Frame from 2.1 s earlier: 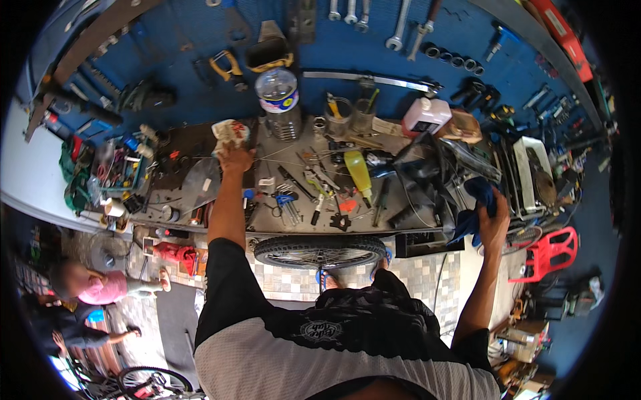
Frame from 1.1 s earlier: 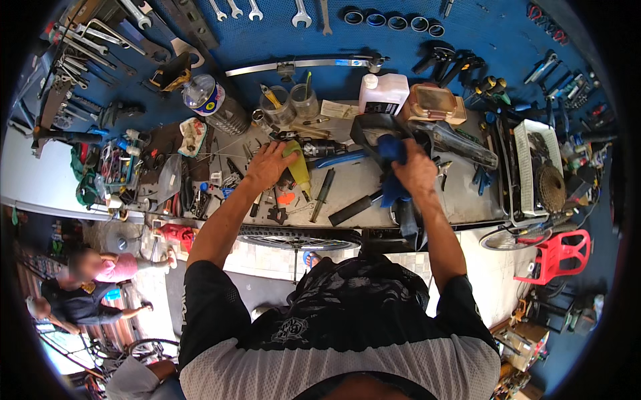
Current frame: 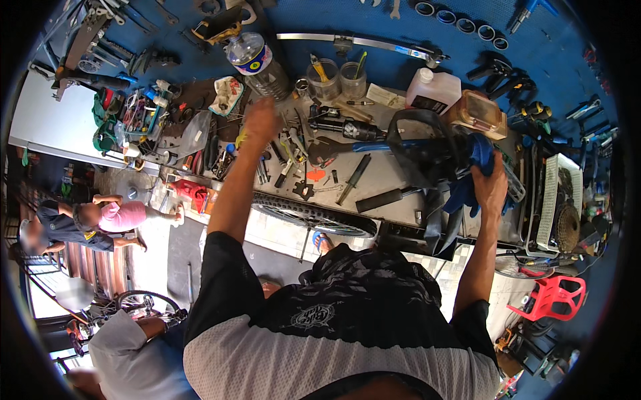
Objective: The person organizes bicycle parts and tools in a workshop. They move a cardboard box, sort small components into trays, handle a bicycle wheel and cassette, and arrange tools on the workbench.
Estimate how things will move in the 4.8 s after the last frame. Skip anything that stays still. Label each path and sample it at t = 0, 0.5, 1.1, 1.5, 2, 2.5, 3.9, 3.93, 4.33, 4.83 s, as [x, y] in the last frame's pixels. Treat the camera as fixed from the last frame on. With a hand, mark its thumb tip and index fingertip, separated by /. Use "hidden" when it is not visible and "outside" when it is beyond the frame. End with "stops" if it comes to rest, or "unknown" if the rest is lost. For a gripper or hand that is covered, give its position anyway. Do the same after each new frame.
blue cloth: [474, 170] [512, 181] [527, 195] [533, 200] [525, 186] [516, 164] [357, 148] [364, 145] [377, 152] [377, 152]
black and silver shock absorber: [346, 124] [360, 129] [311, 100] [306, 115] [306, 115] hidden hidden hidden hidden hidden
bundle of black inner tubes: [429, 160] [429, 160] [429, 160] [429, 160] [414, 153] [349, 100] [324, 163] stops
black plastic mudguard: [511, 182] [511, 182] [511, 182] [511, 182] [511, 182] [511, 182] [470, 178] [471, 178] [465, 175] [459, 187]
left hand: [284, 120]/[278, 99] [347, 137]/[358, 116] [300, 125]/[297, 95] [367, 134]/[356, 105] [431, 170]/[431, 157] [354, 124]/[357, 109] [425, 172]/[415, 166] [441, 173]/[431, 169] [469, 200]/[470, 193] [505, 226]/[511, 209]
right hand: [477, 168]/[494, 151] [516, 173]/[531, 158] [532, 189]/[548, 178] [533, 195]/[547, 182] [527, 182]/[539, 169] [514, 167]/[525, 146] [485, 223]/[486, 214] [480, 229]/[481, 219] [480, 226]/[483, 216] [526, 230]/[536, 222]

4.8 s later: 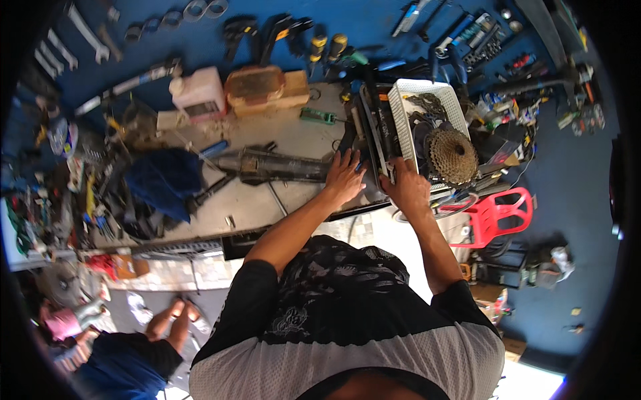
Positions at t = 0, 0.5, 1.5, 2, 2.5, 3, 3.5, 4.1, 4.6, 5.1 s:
white plastic basket: [431, 130] [431, 130] [431, 130] [425, 134] [415, 134] [403, 141] [380, 144] [343, 152] [309, 159] [302, 164]
dark tray with metal rim: [393, 140] [393, 140] [393, 140] [390, 148] [384, 148] [377, 155] [358, 160] [327, 168] [299, 174] [292, 179]
blue spray can: hidden hidden hidden hidden hidden hidden hidden [374, 89] [377, 88] [436, 101]
blue-handled pliers: [351, 145] [335, 151] [344, 143] [344, 143] [344, 143] [344, 143] hidden hidden hidden hidden
left hand: [364, 183]/[365, 163] [341, 181]/[329, 161] [317, 195]/[317, 182] [371, 158]/[354, 162] [355, 159]/[337, 168] [336, 170]/[321, 178] [301, 174]/[296, 179] [263, 195]/[263, 194] [261, 201]/[263, 199] [255, 212]/[252, 200]
right hand: [384, 178]/[396, 164] [374, 170]/[377, 154] [409, 224]/[411, 230] [440, 179]/[432, 183] [435, 168]/[428, 171] [424, 178]/[413, 183] [408, 183]/[398, 176] [380, 203]/[371, 195] [382, 105]/[385, 99] [424, 110]/[429, 109]

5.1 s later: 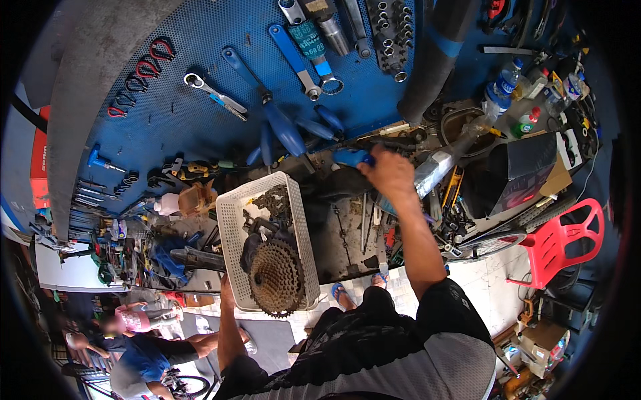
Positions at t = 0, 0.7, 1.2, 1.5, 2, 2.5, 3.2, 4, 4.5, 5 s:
white plastic basket: [266, 241] [272, 242] [276, 237] [277, 232] [281, 229] [273, 237] [272, 239] [271, 239] [275, 230] [274, 234]
dark tray with metal rim: [269, 250] [275, 250] [280, 246] [281, 242] [284, 239] [276, 247] [274, 248] [275, 248] [278, 239] [278, 244]
blue spray can: [353, 158] [300, 160] [368, 124] [382, 114] [330, 164] stops
brown cardboard piece: hidden hidden hidden hidden hidden hidden [392, 127] [374, 121] [384, 112] [387, 130]
left hand: [234, 279]/[233, 270] [241, 282]/[237, 268] [239, 269]/[243, 266] [238, 265]/[242, 260] [241, 265]/[240, 257] [236, 271]/[238, 266] [232, 271]/[238, 268] [231, 272]/[240, 270] [232, 264]/[238, 260] [238, 270]/[239, 264]
right hand: [362, 167]/[376, 159] [312, 159]/[324, 154] [387, 105]/[400, 106] [402, 94]/[412, 95] [402, 137]/[402, 125] [405, 113]/[404, 118] [397, 108]/[399, 112] [376, 102]/[383, 110] [406, 86]/[410, 90] [388, 160]/[386, 143]

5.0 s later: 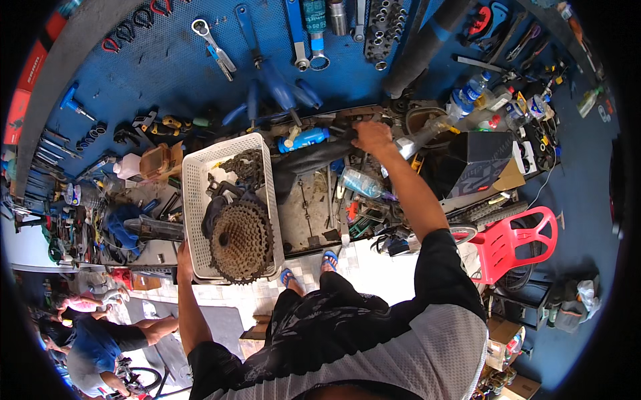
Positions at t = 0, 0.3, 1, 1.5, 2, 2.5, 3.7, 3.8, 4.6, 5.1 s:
white plastic basket: [231, 206] [232, 208] [234, 208] [234, 205] [237, 198] [226, 180] [228, 174] [231, 177] [252, 193] [235, 208]
dark tray with metal rim: [234, 216] [236, 219] [237, 218] [238, 216] [241, 210] [224, 205] [224, 199] [231, 201] [249, 210] [232, 221]
dark grey rag: [309, 160] [309, 160] [285, 171] [294, 184] stops
flat black bicycle part: hidden hidden [348, 113] [351, 109] [424, 137] [366, 317] hidden hidden hidden hidden
left hand: [191, 242]/[192, 236] [187, 241]/[191, 237] [188, 240]/[192, 239] [187, 236]/[195, 235] [187, 233]/[195, 230] [240, 216]/[247, 213] [232, 212]/[238, 212] [210, 212]/[217, 212] [198, 231]/[196, 233] [275, 276]/[250, 246]
right hand: [354, 143]/[354, 127] [364, 130]/[367, 114] [302, 177]/[303, 175] [351, 124]/[351, 118] [426, 142]/[436, 133] [362, 311]/[368, 310] [356, 317]/[354, 317] [352, 315]/[354, 314] [303, 214]/[303, 217] [288, 207]/[291, 201]

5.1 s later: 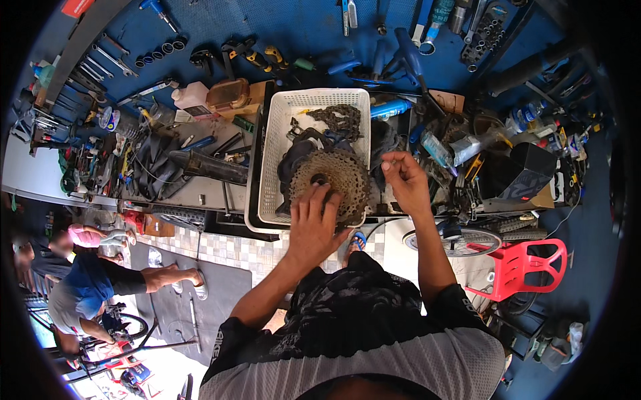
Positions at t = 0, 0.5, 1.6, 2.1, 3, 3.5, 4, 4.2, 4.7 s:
rusty bicycle cassette: [329, 186] [301, 136] [251, 91] [257, 112] [267, 96] [325, 158] [314, 166] [315, 172] [315, 172]
brown cardboard piece: [446, 102] [446, 102] [446, 102] [446, 102] [446, 102] [446, 102] [446, 102] [443, 101] [458, 84]
dark purple cloth: [296, 163] [296, 163] [334, 142] [326, 140] [319, 155] [337, 157] stops
left hand: [348, 233]/[339, 194] [284, 146]/[282, 133] [220, 96]/[214, 84] [231, 111]/[224, 103] [234, 107]/[230, 94] [304, 176]/[317, 166] [292, 214]/[300, 199] [280, 230]/[280, 213] [270, 234]/[268, 223]
right hand: [384, 165]/[383, 161] [376, 167]/[374, 155] [338, 130]/[336, 104] [334, 184]/[315, 162] [330, 170]/[323, 146] [404, 186]/[409, 186] [457, 128]/[458, 123] [461, 108]/[465, 100] [476, 94]/[480, 91]

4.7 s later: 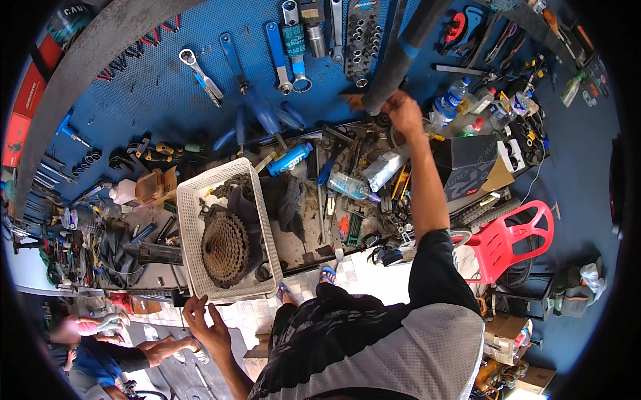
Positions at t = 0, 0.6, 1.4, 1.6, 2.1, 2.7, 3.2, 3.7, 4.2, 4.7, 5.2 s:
brown cardboard piece: [359, 101] [364, 116] [366, 129] stops
clear bottle with purple cap: [350, 186] [350, 186] [307, 209] [307, 217] stops
long part in clear plastic bag: [386, 167] [386, 167] [386, 167] [386, 167] [385, 172] [398, 158] [348, 149] [315, 128] [308, 138] stops
left hand: [209, 307]/[205, 298] [204, 293]/[200, 283] [193, 279]/[191, 270] [192, 280]/[190, 271] [208, 277]/[205, 268] [212, 283]/[209, 274] [214, 273]/[213, 264] [202, 298]/[200, 290] [203, 292]/[201, 284] [205, 286]/[204, 278] [207, 288]/[205, 280]
right hand: [381, 104]/[386, 98] [382, 115]/[384, 106] [289, 214]/[314, 202] [307, 200]/[333, 196] [380, 156]/[385, 149] [391, 170]/[387, 157] [333, 182]/[330, 159] [277, 160]/[265, 150] [376, 132]/[381, 131] [365, 129]/[360, 115] [380, 193]/[397, 190]

